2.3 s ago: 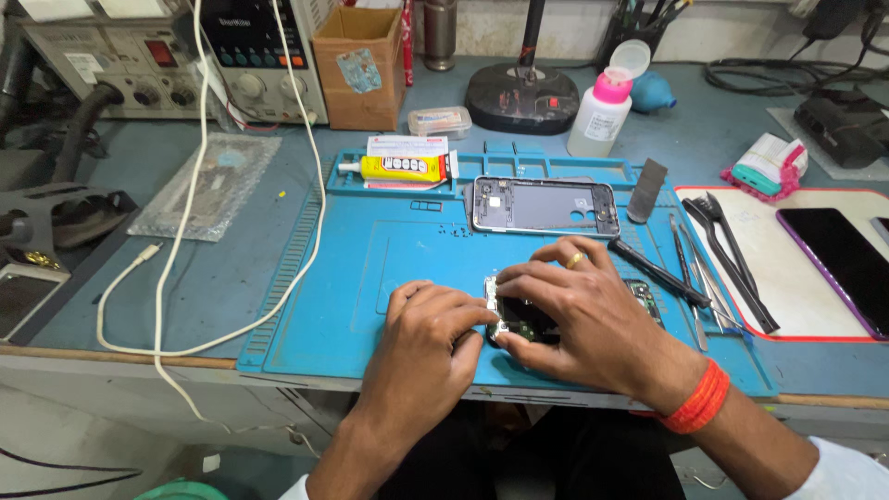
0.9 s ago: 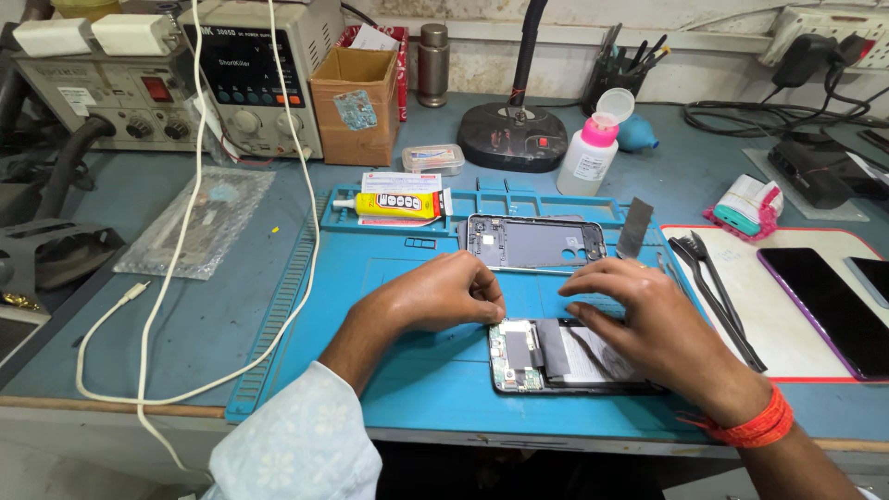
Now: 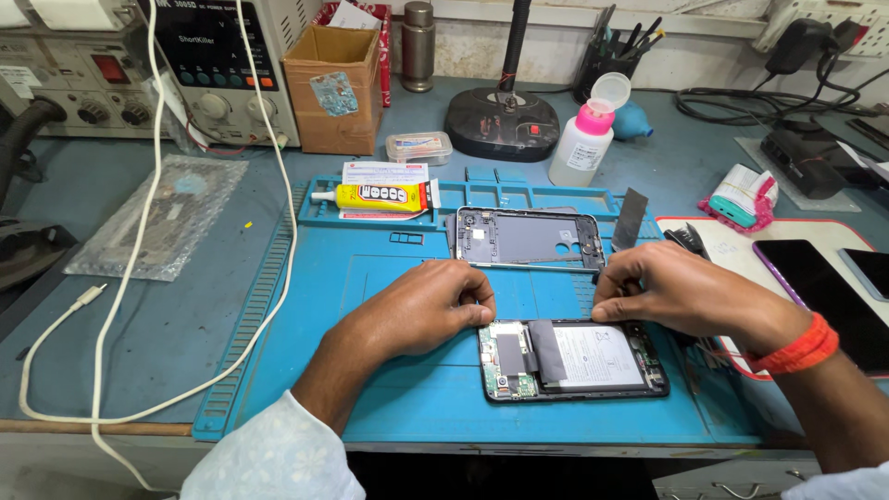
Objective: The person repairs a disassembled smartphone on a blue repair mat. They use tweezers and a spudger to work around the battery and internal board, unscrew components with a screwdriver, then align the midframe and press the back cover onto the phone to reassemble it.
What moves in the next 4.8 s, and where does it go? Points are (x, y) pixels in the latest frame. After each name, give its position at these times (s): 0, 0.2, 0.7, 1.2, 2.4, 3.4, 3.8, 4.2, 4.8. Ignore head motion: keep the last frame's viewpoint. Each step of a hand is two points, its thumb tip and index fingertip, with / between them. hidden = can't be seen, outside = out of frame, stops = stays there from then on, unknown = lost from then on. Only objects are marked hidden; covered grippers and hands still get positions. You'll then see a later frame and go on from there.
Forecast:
right hand: (589, 319)/(596, 307) (587, 320)/(590, 307) (562, 318)/(566, 312) (532, 311)/(535, 305) (517, 323)/(521, 316) (511, 320)/(521, 317) (501, 320)/(512, 315) stops

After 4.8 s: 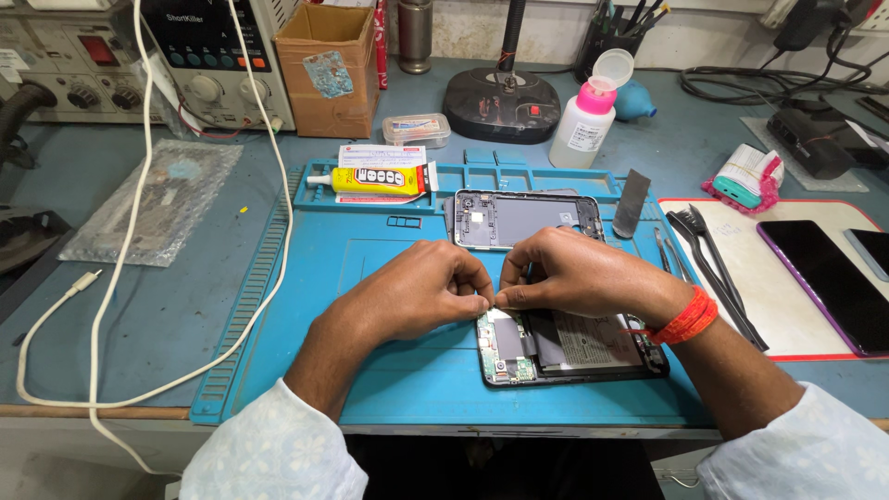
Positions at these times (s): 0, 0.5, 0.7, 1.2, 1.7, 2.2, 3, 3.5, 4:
left hand: (479, 310)/(484, 302) (482, 307)/(488, 299) (481, 307)/(488, 299) (484, 309)/(484, 299) (481, 304)/(483, 284) (477, 297)/(483, 274) stops
right hand: (500, 306)/(514, 302) (501, 305)/(515, 302) (499, 305)/(515, 300) (502, 304)/(517, 304) (501, 306)/(515, 301) (498, 305)/(511, 301) (503, 313)/(497, 305) stops

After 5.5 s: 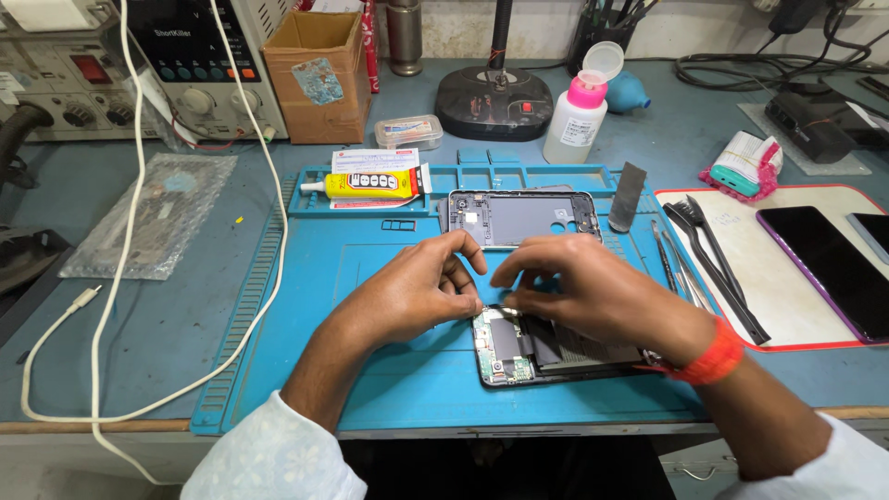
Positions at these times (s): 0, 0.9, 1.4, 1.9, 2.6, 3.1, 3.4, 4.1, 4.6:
metal tweezers: (686, 275) (705, 284) (722, 210) (564, 220) (534, 252) (531, 253) (534, 250) (532, 254) (541, 247)
right hand: (513, 304)/(499, 288) (688, 270)/(720, 268) (707, 198)/(725, 198) (559, 237)/(564, 209) (537, 275)/(541, 246) (530, 277)/(537, 250) (530, 273)/(533, 246) (525, 277)/(529, 252) (530, 272)/(533, 243)

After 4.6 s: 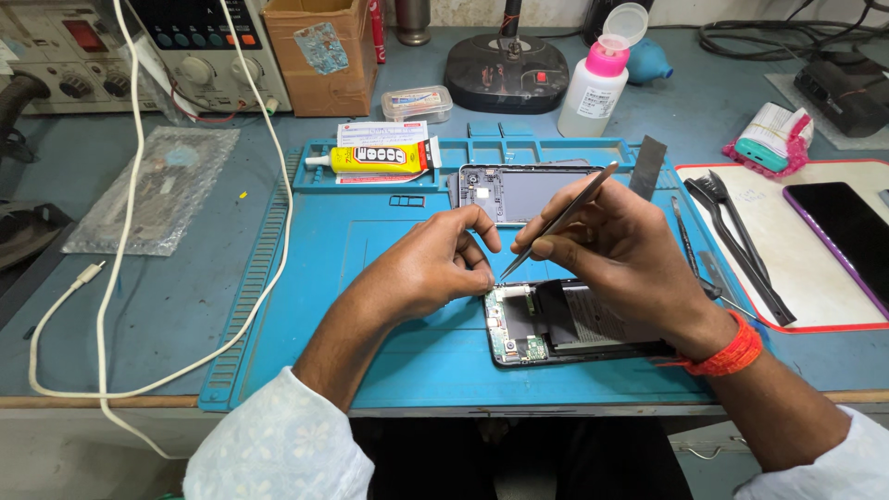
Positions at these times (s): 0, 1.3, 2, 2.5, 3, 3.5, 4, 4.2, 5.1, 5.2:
metal tweezers: (558, 221) (546, 211) (546, 212) (551, 208) (549, 207) (559, 199) (559, 199) (558, 198) (601, 171) (606, 167)
left hand: (489, 279)/(495, 252) (486, 283)/(494, 256) (490, 280)/(497, 254) (493, 281)/(498, 254) (493, 280)/(493, 255) (493, 282)/(488, 253) (488, 286)/(489, 250) (485, 285)/(489, 247) (505, 285)/(489, 259) (509, 288)/(489, 263)
right hand: (541, 250)/(545, 221) (541, 219)/(535, 199) (546, 218)/(541, 201) (544, 220)/(542, 202) (540, 222)/(538, 197) (550, 210)/(551, 185) (550, 210)/(550, 185) (548, 211)/(549, 185) (577, 182)/(591, 161) (583, 178)/(598, 157)

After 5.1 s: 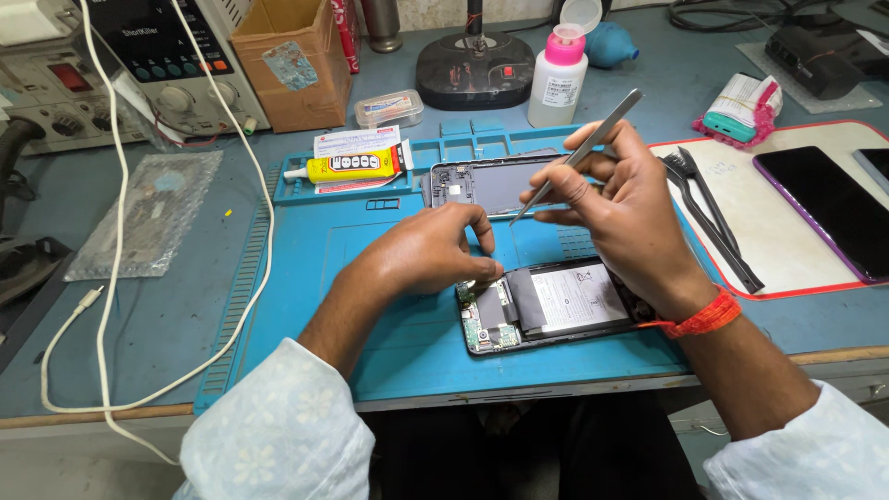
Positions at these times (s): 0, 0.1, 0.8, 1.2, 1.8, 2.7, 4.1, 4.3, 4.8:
metal tweezers: (575, 157) (580, 153) (582, 151) (625, 128) (638, 122) (657, 111) (613, 153) (566, 209) (575, 251)
left hand: (496, 277)/(479, 253) (500, 279)/(479, 257) (519, 270)/(514, 259) (533, 269)/(527, 257) (554, 271)/(543, 265) (592, 261)/(567, 244) (537, 356)/(549, 271) (532, 353)/(557, 272) (540, 357)/(568, 276)
right hand: (552, 170)/(565, 149) (558, 166)/(572, 144) (559, 163)/(573, 139) (599, 133)/(621, 114) (610, 122)/(636, 104) (621, 112)/(652, 97) (609, 163)/(601, 139) (589, 221)/(584, 199) (630, 262)/(608, 251)

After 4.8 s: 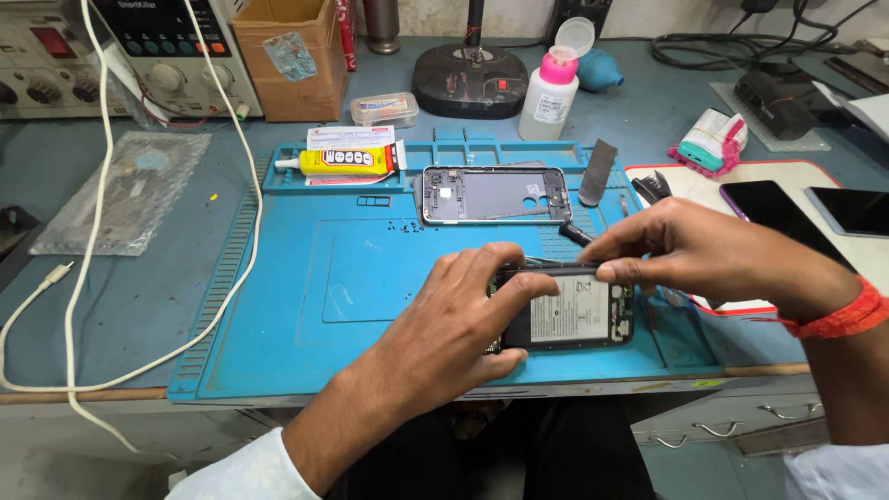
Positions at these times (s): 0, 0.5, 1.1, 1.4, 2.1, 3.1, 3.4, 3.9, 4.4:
opened smartphone with exposed battery and board: (542, 308) (511, 219) (472, 226) (472, 223) (491, 240) (515, 241) (515, 244) (528, 251) (538, 262)
left hand: (514, 362)/(547, 285) (500, 272)/(422, 206) (505, 274)/(490, 237) (504, 278)/(488, 243) (512, 278)/(504, 242) (525, 292)/(519, 254) (527, 295)/(519, 259) (531, 308)/(534, 266) (534, 322)/(534, 275)
right hand: (603, 276)/(584, 265) (584, 258)/(562, 248) (543, 294)/(525, 258) (544, 295)/(527, 260) (561, 302)/(539, 275) (560, 304)/(546, 303) (562, 293)/(555, 307) (569, 277)/(554, 255) (579, 260)/(565, 250)

